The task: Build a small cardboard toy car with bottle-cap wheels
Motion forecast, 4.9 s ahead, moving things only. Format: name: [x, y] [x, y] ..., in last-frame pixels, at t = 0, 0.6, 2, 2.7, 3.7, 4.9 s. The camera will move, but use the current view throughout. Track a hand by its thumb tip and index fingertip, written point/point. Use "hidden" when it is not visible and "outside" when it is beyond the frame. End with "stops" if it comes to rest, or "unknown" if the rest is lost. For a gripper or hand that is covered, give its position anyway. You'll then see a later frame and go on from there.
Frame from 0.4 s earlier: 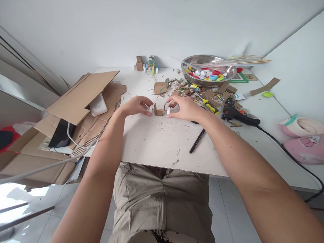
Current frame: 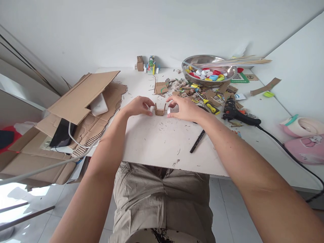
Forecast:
right hand: [164, 117]/[162, 104] [163, 115]/[164, 106] [163, 114]/[166, 108] stops

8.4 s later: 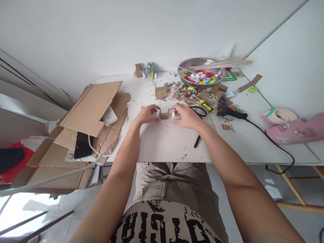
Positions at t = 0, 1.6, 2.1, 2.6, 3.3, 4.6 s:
black hot glue gun: [228, 111] [228, 111] [228, 111] [228, 111] [228, 111] [242, 102]
small grey round piece: hidden hidden hidden hidden [178, 108] [169, 128]
left hand: [158, 121]/[160, 111] [160, 124]/[158, 112] [160, 123]/[158, 113] [160, 120]/[157, 110] [182, 111]/[178, 109] [171, 131]/[164, 128]
right hand: [170, 121]/[166, 111] [176, 88]/[171, 88] unknown

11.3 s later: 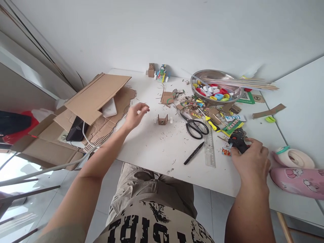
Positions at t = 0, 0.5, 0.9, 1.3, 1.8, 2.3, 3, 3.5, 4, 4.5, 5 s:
black hot glue gun: [229, 144] [236, 146] [243, 148] stops
left hand: [147, 107]/[146, 109] [152, 123]/[157, 116] [153, 122]/[157, 116] [154, 122]/[156, 116] [153, 122]/[157, 117] [154, 124]/[157, 116] [158, 123]/[159, 112] [156, 121]/[159, 115] stops

